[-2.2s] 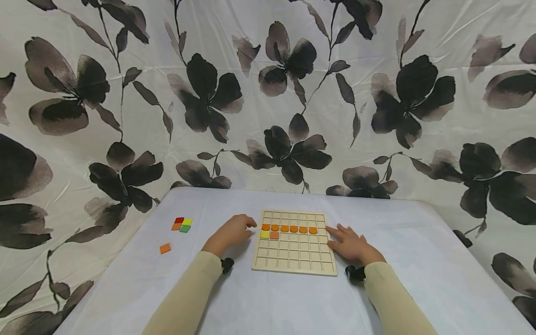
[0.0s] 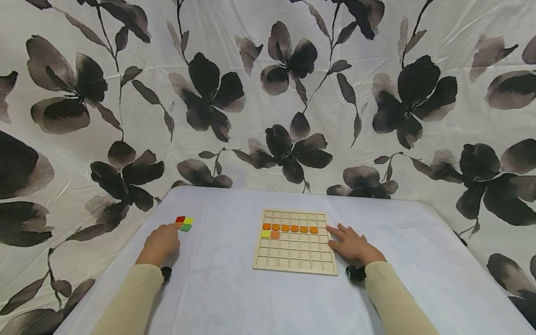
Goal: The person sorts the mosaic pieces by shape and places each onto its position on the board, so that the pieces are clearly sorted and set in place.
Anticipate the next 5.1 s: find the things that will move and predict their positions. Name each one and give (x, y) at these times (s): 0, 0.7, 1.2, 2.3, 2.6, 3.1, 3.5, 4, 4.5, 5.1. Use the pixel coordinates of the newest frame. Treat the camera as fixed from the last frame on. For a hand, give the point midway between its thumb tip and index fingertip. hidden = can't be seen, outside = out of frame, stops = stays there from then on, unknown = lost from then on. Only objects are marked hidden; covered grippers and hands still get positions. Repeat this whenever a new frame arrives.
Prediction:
left hand: (169, 236) (163, 243) (161, 244) (167, 243) (174, 242) (186, 236) (203, 234) (218, 232) (229, 232) (240, 231)

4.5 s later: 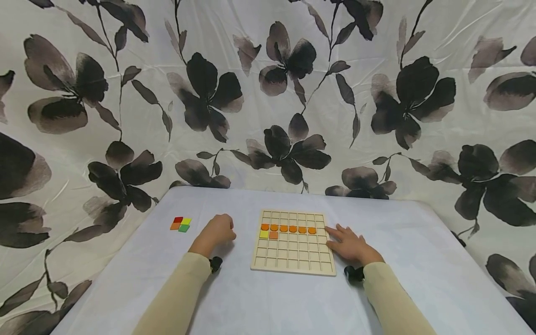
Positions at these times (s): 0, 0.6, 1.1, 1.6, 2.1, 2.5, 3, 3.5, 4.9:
orange square tile: hidden (244, 228) hidden hidden hidden hidden hidden hidden (283, 236)
left hand: (227, 233) (238, 232) (247, 231) (255, 231) (264, 233) (271, 232) (276, 234) (279, 234) (275, 231)

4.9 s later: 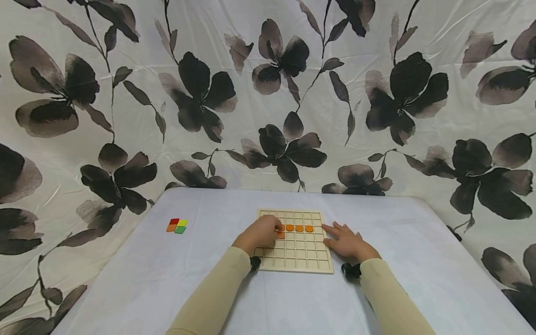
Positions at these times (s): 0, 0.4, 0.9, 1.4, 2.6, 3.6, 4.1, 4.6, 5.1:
left hand: (272, 230) (262, 227) (241, 224) (221, 224) (182, 227) (174, 227) (175, 229) (185, 230) (202, 229)

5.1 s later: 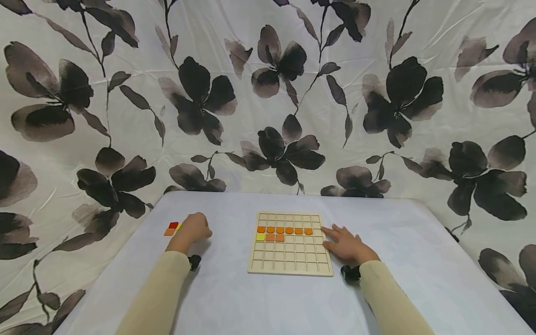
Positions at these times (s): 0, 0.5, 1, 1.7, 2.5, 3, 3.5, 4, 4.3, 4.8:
green square tile: hidden (225, 225) (243, 225) (263, 228) (282, 231) (290, 234) (292, 236) stops
left hand: (202, 232) (220, 228) (237, 227) (257, 228) (276, 234) (283, 234) (284, 234) (284, 237) (281, 234) (269, 230)

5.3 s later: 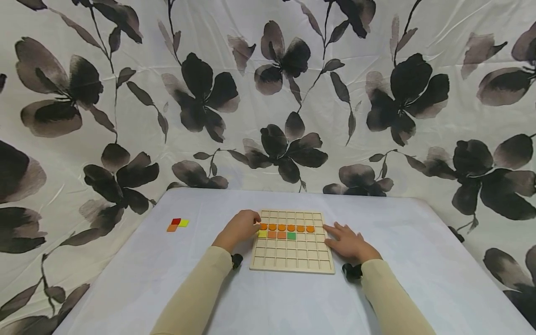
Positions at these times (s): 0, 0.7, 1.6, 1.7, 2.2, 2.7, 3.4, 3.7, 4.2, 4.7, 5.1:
left hand: (253, 223) (218, 222) (182, 222) (179, 221) (168, 223) (166, 226) (166, 226) (166, 229) (174, 227) (189, 225) (202, 224)

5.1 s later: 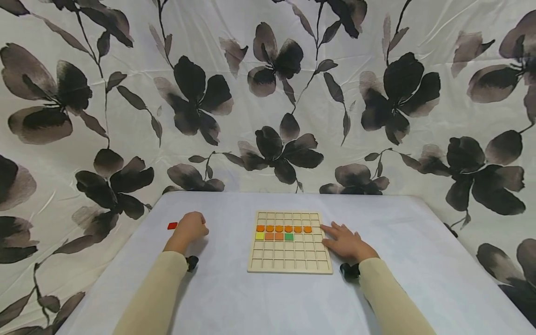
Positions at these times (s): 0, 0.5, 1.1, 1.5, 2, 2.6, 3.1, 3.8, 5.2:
orange square tile: hidden hidden (244, 225) (262, 227) (280, 229) (294, 232) (300, 234) stops
left hand: (199, 228) (215, 226) (239, 229) (256, 231) (274, 233) (287, 233) (293, 235) (293, 236) (277, 232)

